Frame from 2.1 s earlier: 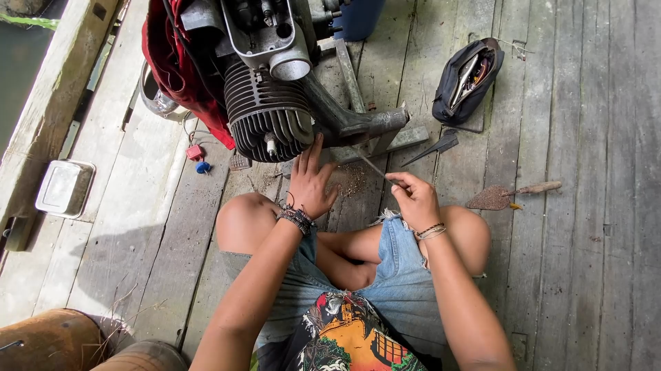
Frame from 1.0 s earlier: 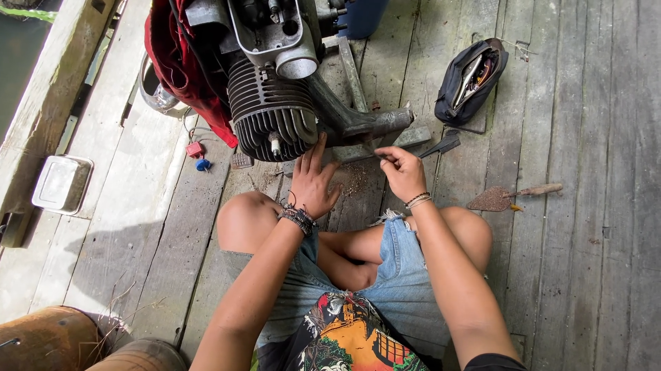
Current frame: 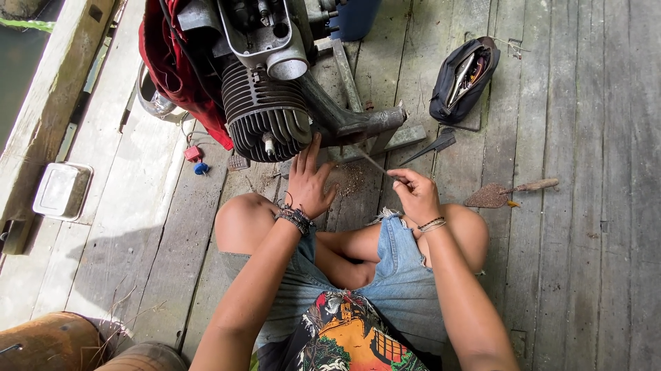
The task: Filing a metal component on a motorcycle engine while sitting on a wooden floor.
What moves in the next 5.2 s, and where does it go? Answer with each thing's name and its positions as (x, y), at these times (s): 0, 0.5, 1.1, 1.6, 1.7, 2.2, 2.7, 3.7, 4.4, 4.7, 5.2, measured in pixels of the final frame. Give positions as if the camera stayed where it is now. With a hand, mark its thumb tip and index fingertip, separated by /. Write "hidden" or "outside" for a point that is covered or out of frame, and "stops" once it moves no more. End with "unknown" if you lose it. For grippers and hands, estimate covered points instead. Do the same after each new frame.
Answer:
thin metal hand file: (380, 169) (378, 175) (378, 173) (366, 164) (371, 160) (367, 160) (368, 160) (370, 161) (385, 173) (386, 177) (379, 181)
right hand: (397, 185)/(388, 175) (396, 194)/(388, 182) (393, 191)/(385, 178) (375, 174)/(367, 163) (377, 171)/(371, 159) (372, 170)/(365, 158) (374, 169)/(365, 157) (380, 171)/(372, 160) (400, 187)/(390, 175) (399, 192)/(391, 179) (398, 200)/(391, 188)

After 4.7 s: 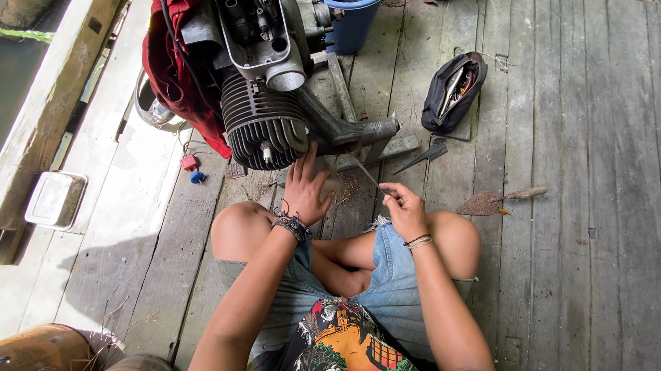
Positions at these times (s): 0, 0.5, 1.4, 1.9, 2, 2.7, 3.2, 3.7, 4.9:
thin metal hand file: (376, 184) (369, 189) (366, 169) (364, 172) (361, 174) (365, 179) (370, 181) (374, 185) (372, 171)
right hand: (389, 199)/(381, 187) (388, 208)/(380, 195) (373, 178)/(365, 167) (371, 183)/(364, 173) (371, 185)/(363, 175) (375, 188)/(369, 182) (383, 194)/(377, 188) (392, 201)/(386, 195) (376, 180)/(372, 173)

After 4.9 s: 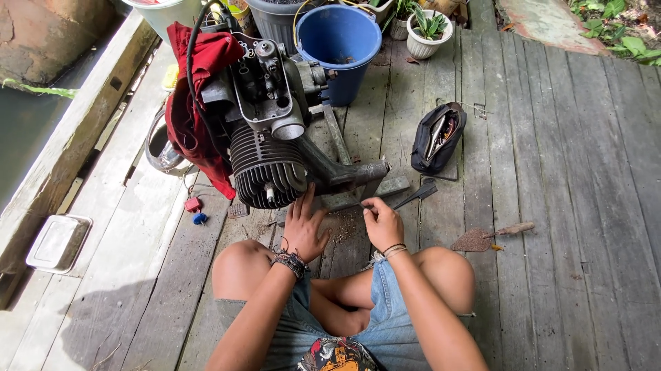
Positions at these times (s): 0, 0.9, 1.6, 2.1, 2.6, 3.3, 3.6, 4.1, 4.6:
thin metal hand file: (362, 205) (357, 205) (367, 210) (367, 222) (366, 218) (359, 206) (369, 208) (368, 220) (367, 209)
right hand: (367, 213)/(363, 207) (361, 211)/(356, 204) (380, 220)/(373, 214) (381, 236)/(375, 231) (379, 230)/(374, 225) (367, 215)/(362, 208) (382, 220)/(376, 214) (381, 232)/(375, 225) (380, 222)/(375, 216)

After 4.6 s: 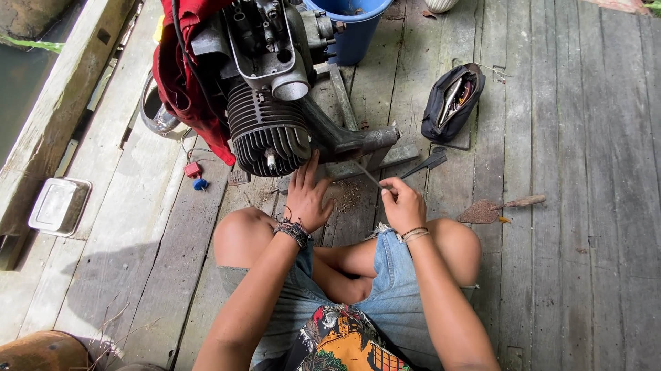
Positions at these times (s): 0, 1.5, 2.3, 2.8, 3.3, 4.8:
right hand: (386, 193)/(381, 187) (387, 202)/(383, 197) (384, 198)/(380, 192) (384, 212)/(382, 204) stops

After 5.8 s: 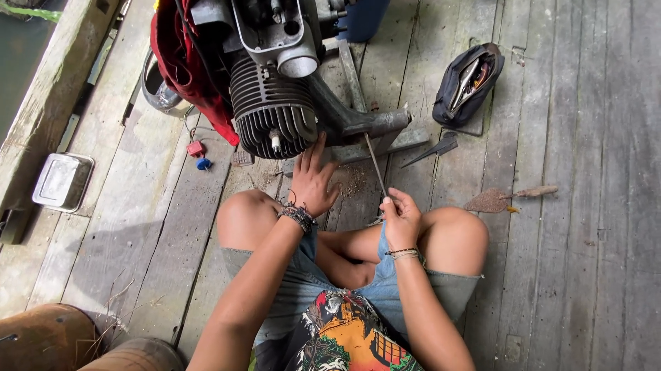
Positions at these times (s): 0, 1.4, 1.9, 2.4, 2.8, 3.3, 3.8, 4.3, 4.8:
thin metal hand file: (378, 173) (376, 164) (368, 171) (354, 174) (364, 173) (372, 172) (376, 176) (377, 175) (386, 165)
right hand: (388, 200)/(389, 191) (377, 193)/(373, 182) (374, 191)/(371, 181) (356, 202)/(359, 184) (368, 200)/(370, 178) (383, 201)/(383, 180) (386, 200)/(384, 181) (386, 204)/(386, 184) (391, 199)/(393, 177)

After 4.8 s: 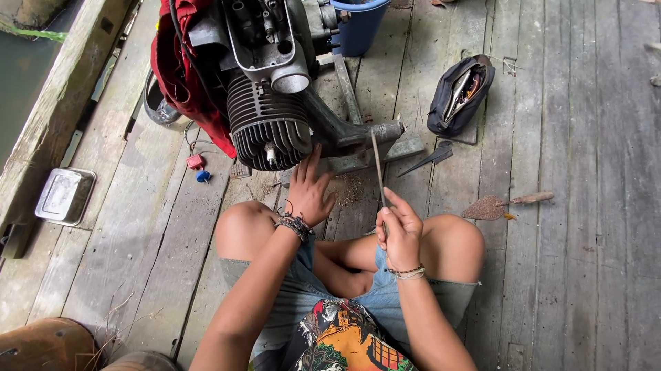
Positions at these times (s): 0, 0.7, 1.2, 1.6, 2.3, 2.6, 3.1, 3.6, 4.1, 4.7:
thin metal hand file: (380, 177) (359, 182) (365, 178) (355, 185) (359, 163) (360, 158) (355, 171) (363, 180) (367, 179) (371, 176)
right hand: (386, 210)/(388, 188) (368, 207)/(366, 188) (375, 198)/(372, 182) (362, 200)/(361, 184) (366, 172)/(363, 162) (365, 165)/(363, 157) (363, 179)/(361, 171) (369, 202)/(369, 192) (376, 200)/(375, 190) (382, 195)/(381, 185)

